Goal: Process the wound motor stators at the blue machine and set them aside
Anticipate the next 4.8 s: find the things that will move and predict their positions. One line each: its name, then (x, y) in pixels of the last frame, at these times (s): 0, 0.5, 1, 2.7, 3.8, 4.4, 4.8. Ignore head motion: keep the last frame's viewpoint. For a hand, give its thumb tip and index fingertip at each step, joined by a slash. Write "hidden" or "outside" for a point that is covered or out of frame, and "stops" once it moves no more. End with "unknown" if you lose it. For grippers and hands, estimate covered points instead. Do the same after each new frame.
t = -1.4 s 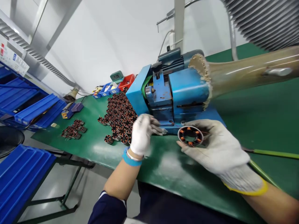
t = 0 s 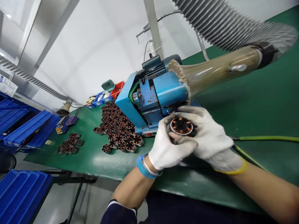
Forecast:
copper-wound motor stator: (181, 127) (174, 122) (178, 129) (174, 112) (180, 131) (178, 116) (176, 113)
left hand: (202, 137)/(177, 115) (188, 131)/(169, 117) (189, 139)/(172, 122) (193, 117)/(172, 109) (194, 137)/(175, 124) (196, 122)/(176, 113) (192, 117)/(174, 111)
right hand: (172, 126)/(173, 116) (175, 126)/(177, 112) (171, 129)/(175, 114) (173, 113)/(171, 107) (202, 104)/(204, 111) (176, 116)/(176, 111) (176, 111)/(172, 110)

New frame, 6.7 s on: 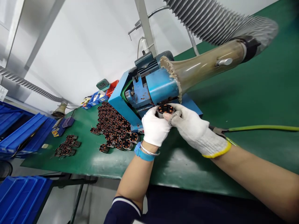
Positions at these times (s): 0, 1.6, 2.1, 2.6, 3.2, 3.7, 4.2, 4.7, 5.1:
copper-wound motor stator: (104, 148) (104, 151) (131, 157) (154, 127) (166, 109) (167, 118) (164, 124) (172, 126) (167, 121)
left hand: (173, 113)/(167, 111) (109, 157)/(101, 147) (144, 163)/(132, 144) (168, 129)/(152, 121) (176, 114)/(166, 108) (182, 120)/(163, 112) (176, 121)/(158, 119) (184, 125)/(167, 120) (182, 122)/(165, 113)

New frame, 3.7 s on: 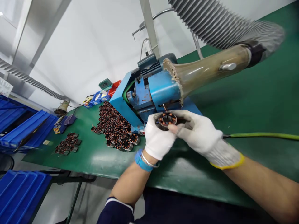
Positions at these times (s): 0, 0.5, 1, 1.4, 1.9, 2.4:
copper-wound motor stator: (167, 120) (163, 126) (171, 129) (167, 123) (171, 112) (170, 111)
left hand: (183, 123)/(164, 114) (176, 124)/(158, 121) (185, 129)/(168, 123) (183, 125)/(166, 115) (185, 112)/(167, 108) (185, 111)/(166, 110)
right hand: (165, 124)/(166, 113) (181, 115)/(182, 118) (175, 117)/(181, 119) (168, 123)/(172, 112) (165, 114)/(164, 108) (168, 115)/(167, 110)

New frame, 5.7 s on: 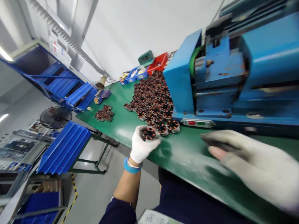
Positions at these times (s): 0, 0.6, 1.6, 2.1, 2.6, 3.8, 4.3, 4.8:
copper-wound motor stator: (148, 134) (243, 122) (275, 99) (250, 122) (239, 113) (244, 119) (251, 126) (252, 129)
left hand: (160, 139)/(149, 128) (288, 140)/(237, 111) (295, 118)/(267, 95) (280, 143)/(255, 103) (272, 131)/(241, 98) (252, 135)/(242, 107) (256, 140)/(239, 112) (274, 138)/(241, 116)
right hand: (201, 148)/(199, 142) (248, 124)/(257, 110) (268, 106)/(268, 93) (262, 132)/(253, 103) (254, 128)/(253, 98) outside (283, 105)/(288, 112) outside

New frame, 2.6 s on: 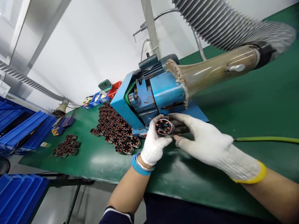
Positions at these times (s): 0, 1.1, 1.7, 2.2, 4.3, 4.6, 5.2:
copper-wound motor stator: (164, 127) (167, 130) (170, 135) (173, 136) (164, 126) (163, 126) (170, 132)
left hand: (178, 136)/(163, 116) (174, 140)/(164, 123) (177, 142)/(164, 126) (183, 139)/(166, 128) (176, 130)/(161, 115) (176, 130)/(161, 116) (181, 133)/(167, 122)
right hand: (175, 134)/(168, 115) (185, 128)/(177, 105) (174, 122)/(180, 123) (192, 108)/(191, 111) (167, 142)/(165, 120) (167, 137)/(165, 118) (193, 111)/(192, 114)

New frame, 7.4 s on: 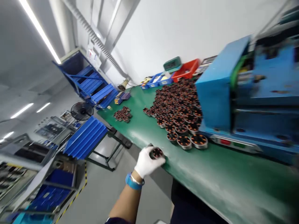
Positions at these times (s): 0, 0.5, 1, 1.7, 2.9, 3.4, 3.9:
copper-wound motor stator: (172, 137) (172, 137) (172, 146) (261, 160) outside outside outside
left hand: (166, 158)/(158, 148) (169, 144)/(169, 130) (177, 157)/(168, 138) (283, 175)/(245, 144) outside outside outside

